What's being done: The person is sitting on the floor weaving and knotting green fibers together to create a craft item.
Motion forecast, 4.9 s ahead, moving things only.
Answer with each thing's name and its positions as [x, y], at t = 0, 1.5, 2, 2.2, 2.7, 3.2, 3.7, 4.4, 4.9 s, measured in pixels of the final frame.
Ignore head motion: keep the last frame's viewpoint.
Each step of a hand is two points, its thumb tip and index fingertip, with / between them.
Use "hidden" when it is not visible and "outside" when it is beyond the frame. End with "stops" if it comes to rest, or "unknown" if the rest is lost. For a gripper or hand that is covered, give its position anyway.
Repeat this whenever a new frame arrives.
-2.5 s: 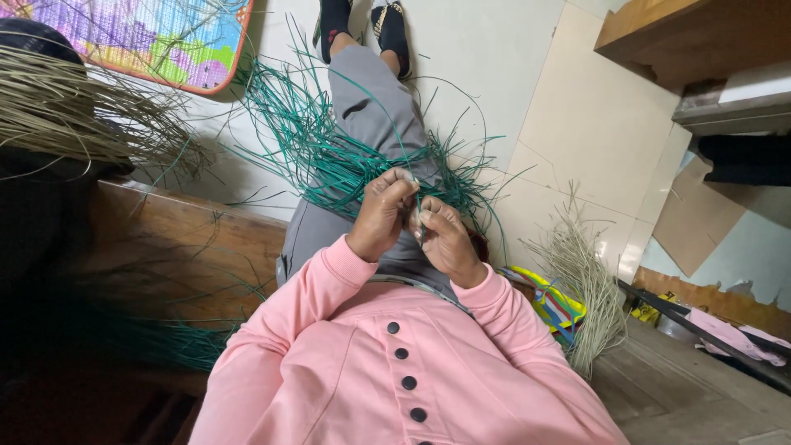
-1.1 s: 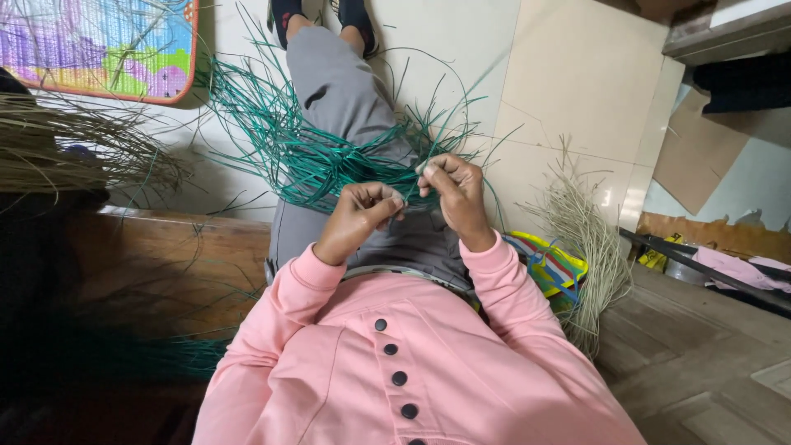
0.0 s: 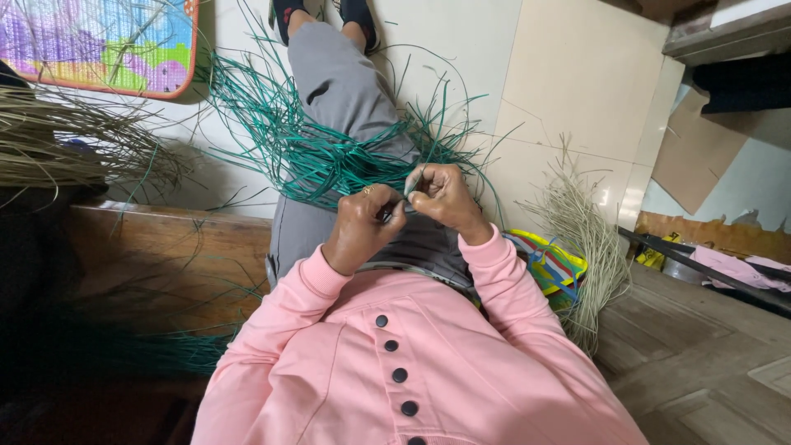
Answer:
single green fiber strand: [404, 200] [407, 197] [411, 194] [409, 198] [401, 194] [394, 202] [408, 206] [397, 194] [367, 178]
left hand: [402, 204]/[399, 206] [398, 205]/[397, 211] [392, 213]/[390, 217] [382, 218]/[383, 225] [385, 210]/[390, 213] [385, 207]/[388, 210] [401, 231]/[402, 229] [400, 218]/[403, 216] [349, 168]/[357, 178]
right hand: [411, 199]/[405, 189] [419, 193]/[416, 183] [430, 182]/[427, 170] [433, 178]/[432, 165] [415, 186]/[415, 181] [396, 198]/[403, 204] [418, 175]/[414, 173] [384, 165]/[384, 163] [387, 181]/[382, 180]

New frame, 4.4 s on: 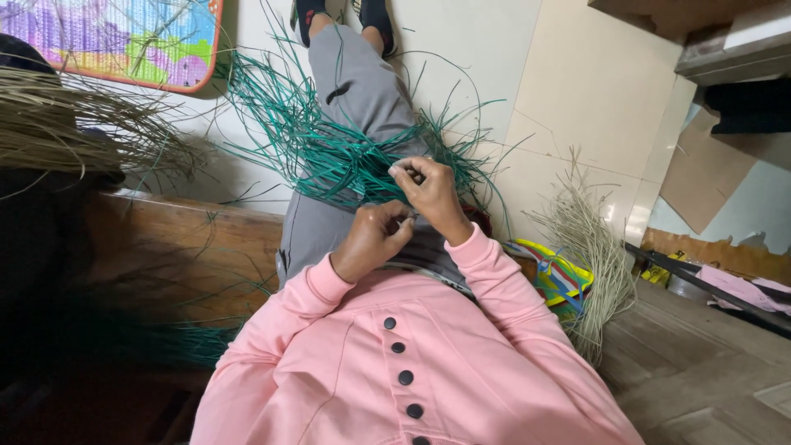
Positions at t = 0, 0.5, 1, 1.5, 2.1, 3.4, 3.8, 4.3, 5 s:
single green fiber strand: [407, 198] [380, 181] [377, 175] [383, 185] [389, 183] [345, 212] [339, 224] [314, 255] [394, 197]
left hand: [409, 222]/[412, 220] [363, 170]/[369, 180] [365, 175]/[370, 185] [376, 188]/[375, 203] [375, 197]/[376, 215] [215, 262]/[224, 259] [136, 299]/[147, 301] [4, 336]/outside [390, 202]/[390, 210]
right hand: [395, 169]/[395, 167] [398, 184]/[394, 184] [387, 182]/[384, 173] [389, 175]/[386, 177] [409, 155]/[408, 157] [497, 139]/[497, 141] [517, 152]/[519, 155] [573, 180]/[574, 180] [399, 197]/[390, 181]

